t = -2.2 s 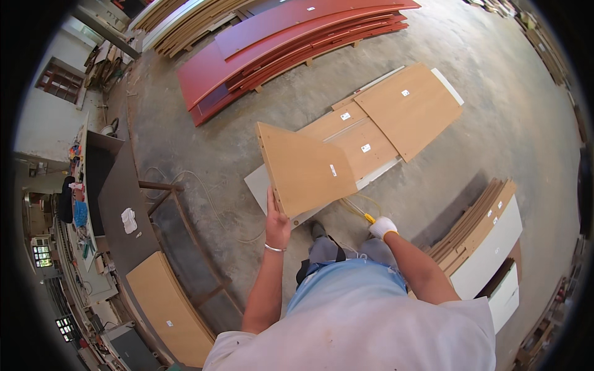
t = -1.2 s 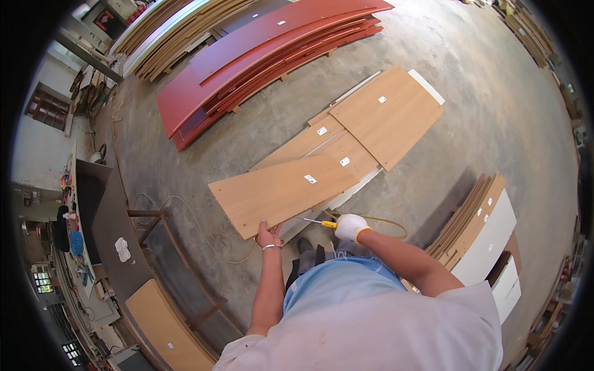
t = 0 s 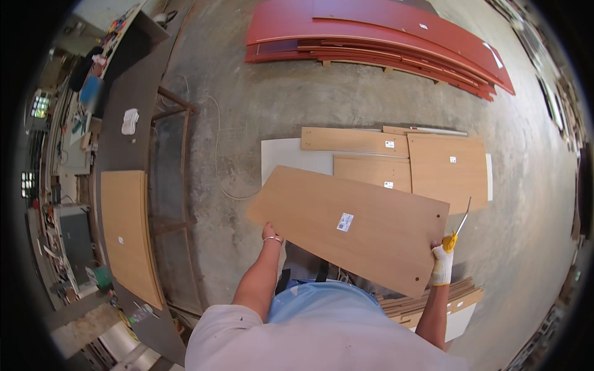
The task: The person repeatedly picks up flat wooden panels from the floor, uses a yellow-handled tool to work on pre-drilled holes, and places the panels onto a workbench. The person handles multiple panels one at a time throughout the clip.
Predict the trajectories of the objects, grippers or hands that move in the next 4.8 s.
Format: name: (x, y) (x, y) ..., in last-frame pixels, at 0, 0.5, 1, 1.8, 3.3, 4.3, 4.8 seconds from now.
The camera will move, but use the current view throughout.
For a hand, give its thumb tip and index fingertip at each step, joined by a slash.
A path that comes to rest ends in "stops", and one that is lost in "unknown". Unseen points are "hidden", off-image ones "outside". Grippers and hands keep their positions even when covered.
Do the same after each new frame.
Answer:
yellow-handled air blow gun: (450, 241) (380, 197) (370, 178) (479, 277) (412, 256) (334, 267) (324, 278)
long wooden panel with label: (345, 225) (329, 200) (328, 194) (362, 203) (249, 234) (128, 231) (130, 206)
left hand: (269, 218)/(276, 214) (310, 211)/(316, 213) (323, 211)/(329, 217) (334, 207)/(337, 199) (227, 257)/(228, 250) (143, 256)/(142, 250) (171, 246)/(175, 245)
right hand: (433, 246)/(435, 237) (364, 206)/(373, 196) (356, 188)/(368, 179) (463, 280)/(461, 278) (399, 264)/(400, 265) (328, 274)/(332, 277) (320, 285)/(325, 287)

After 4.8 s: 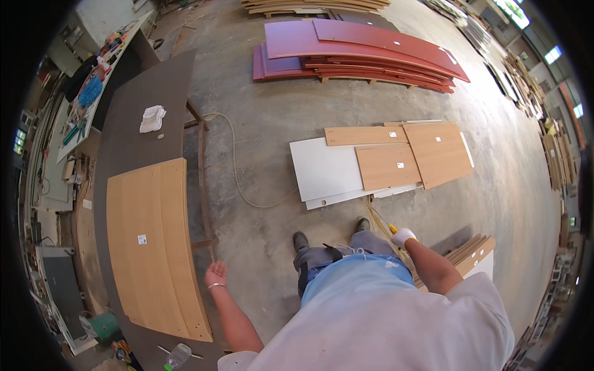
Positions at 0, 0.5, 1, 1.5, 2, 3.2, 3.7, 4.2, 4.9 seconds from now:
yellow-handled air blow gun: (394, 230) (425, 220) (419, 212) (417, 222) (418, 210) (395, 208) (390, 205) (407, 192) (401, 145)
wide wooden panel with label: (439, 153) (439, 153) (439, 153) (440, 156) (430, 154) (418, 153) (415, 144) stops
narrow wooden strip with label: (366, 135) (366, 135) (366, 135) (366, 135) (366, 135) (404, 119) (413, 113) (418, 110) (412, 105)
left hand: (209, 265)/(214, 263) (288, 245)/(289, 246) (352, 207)/(349, 210) (415, 182)/(412, 185) (380, 183)/(376, 185) (344, 234)/(338, 234) (351, 213)/(344, 217) (357, 181)/(350, 172) (351, 176)/(344, 170)
right hand: (394, 237)/(396, 239) (420, 232)/(418, 234) (415, 214)/(414, 214) (415, 221)/(414, 221) (416, 208)/(413, 211) (392, 211)/(397, 210) (385, 208)/(386, 208) (404, 195)/(403, 201) (400, 152)/(397, 158)

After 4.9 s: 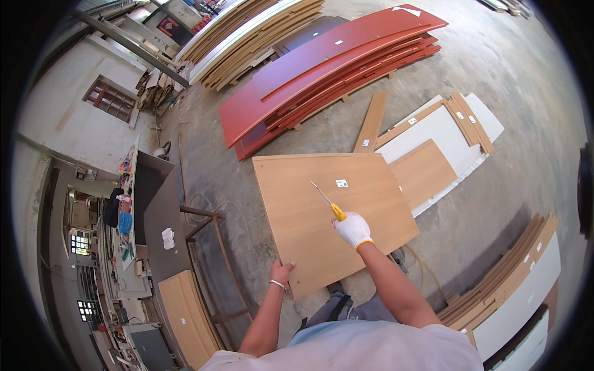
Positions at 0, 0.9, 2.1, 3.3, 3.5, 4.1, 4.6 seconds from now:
yellow-handled air blow gun: (338, 212) (405, 254) (440, 222) (427, 226) (404, 233) (403, 234) (427, 155)
wide wooden panel with label: (329, 218) (342, 210) (329, 232) (344, 230) (342, 232) (347, 234) (328, 251)
narrow wooden strip with label: (372, 122) (337, 144) stops
left hand: (295, 262)/(292, 255) (279, 255)/(273, 261) (278, 313)/(280, 323) (349, 275)/(345, 282) (351, 274)/(361, 273) (357, 273)/(365, 269) (307, 272)/(309, 267)
right hand: (332, 226)/(338, 229) (401, 262)/(405, 261) (437, 232)/(441, 229) (419, 245)/(424, 236) (394, 249)/(401, 237) (396, 253)/(396, 237) (413, 178)/(410, 179)

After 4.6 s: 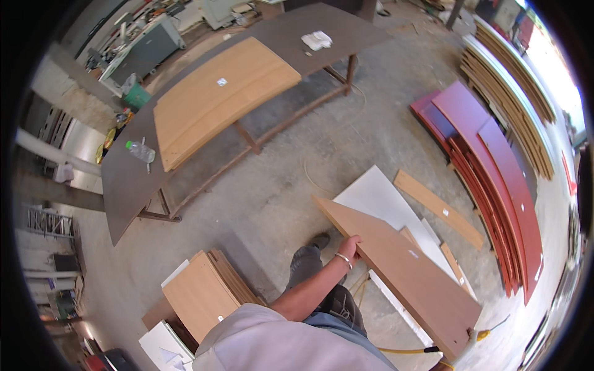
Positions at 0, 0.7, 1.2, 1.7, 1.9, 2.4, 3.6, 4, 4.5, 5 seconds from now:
yellow-handled air blow gun: (483, 334) (402, 132) (311, 71) (336, 103) (314, 123) (297, 74) (303, 207) (313, 217) (317, 273) (318, 313)
wide wooden panel with label: (408, 274) (239, 108) (207, 93) (215, 92) (215, 93) (213, 92) (217, 84) (235, 78) stops
left hand: (359, 238)/(362, 237) (199, 143)/(200, 132) (187, 137)/(186, 132) (216, 151)/(222, 153) (208, 151)/(215, 153) (225, 142)/(233, 143) (209, 137)/(218, 137) (214, 133)/(223, 134) (335, 224)/(330, 228) (334, 241)/(331, 243)
right hand: (469, 328)/(466, 323) (389, 143)/(392, 141) (303, 81)/(303, 79) (323, 113)/(327, 110) (303, 129)/(308, 125) (289, 84)/(293, 80) (301, 213)/(303, 212) (310, 228)/(312, 226) (315, 282)/(316, 280) (316, 313)/(313, 313)

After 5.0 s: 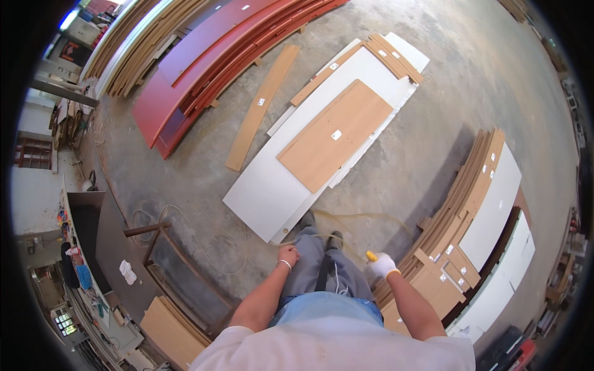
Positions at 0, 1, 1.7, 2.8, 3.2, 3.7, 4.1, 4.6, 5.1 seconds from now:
yellow-handled air blow gun: (372, 257) (335, 268) (343, 235) (358, 224) (383, 193) (345, 219) (333, 211) (384, 170) (418, 180)
medium wooden panel with groove and holes: (336, 135) (336, 148) (312, 157) (269, 194) (267, 209) (262, 215) (266, 213) (285, 246) (293, 218)
left hand: (296, 247)/(299, 249) (334, 196)/(330, 203) (286, 211)/(286, 213) (238, 226)/(234, 220) (239, 236)/(233, 231) (246, 224)/(236, 216) (250, 225)/(245, 220) (195, 370)/(181, 331) (188, 290)/(190, 268)
right hand: (372, 261)/(373, 261) (336, 269)/(338, 265) (341, 236)/(346, 238) (365, 230)/(365, 230) (379, 204)/(377, 207) (353, 226)/(354, 227) (334, 221)/(335, 223) (375, 176)/(372, 175) (407, 189)/(404, 185)

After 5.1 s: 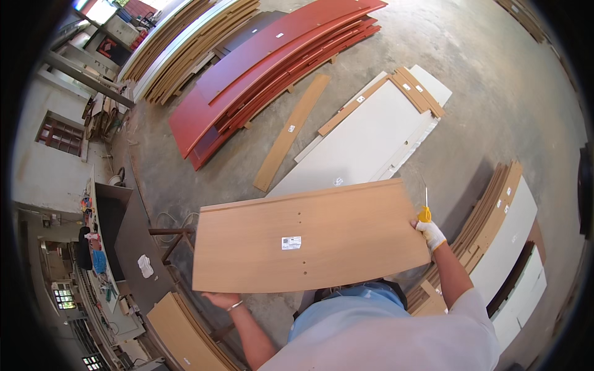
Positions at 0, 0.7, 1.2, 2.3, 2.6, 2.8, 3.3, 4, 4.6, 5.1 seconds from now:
yellow-handled air blow gun: (425, 214) (339, 215) (331, 212) (328, 262) (359, 254) (349, 239) (292, 244) (323, 231) (290, 237) (350, 233)
medium wooden panel with groove and holes: (306, 239) (320, 215) (318, 216) (285, 217) (287, 220) (279, 235) (259, 271) (258, 295) (260, 292) (264, 283)
left hand: (203, 290)/(208, 272) (322, 238)/(329, 238) (325, 240)/(333, 245) (257, 225)/(256, 218) (266, 235)/(265, 229) (256, 254)/(253, 246) (250, 296)/(246, 290) (251, 345)/(242, 337) (257, 342)/(246, 335) (249, 333)/(241, 326)
right hand: (414, 222)/(412, 218) (328, 225)/(336, 215) (319, 219)/(328, 213) (339, 269)/(341, 267) (363, 259)/(365, 259) (357, 245)/(358, 246) (304, 249)/(309, 248) (330, 236)/(333, 236) (298, 240)/(302, 240) (356, 236)/(359, 235)

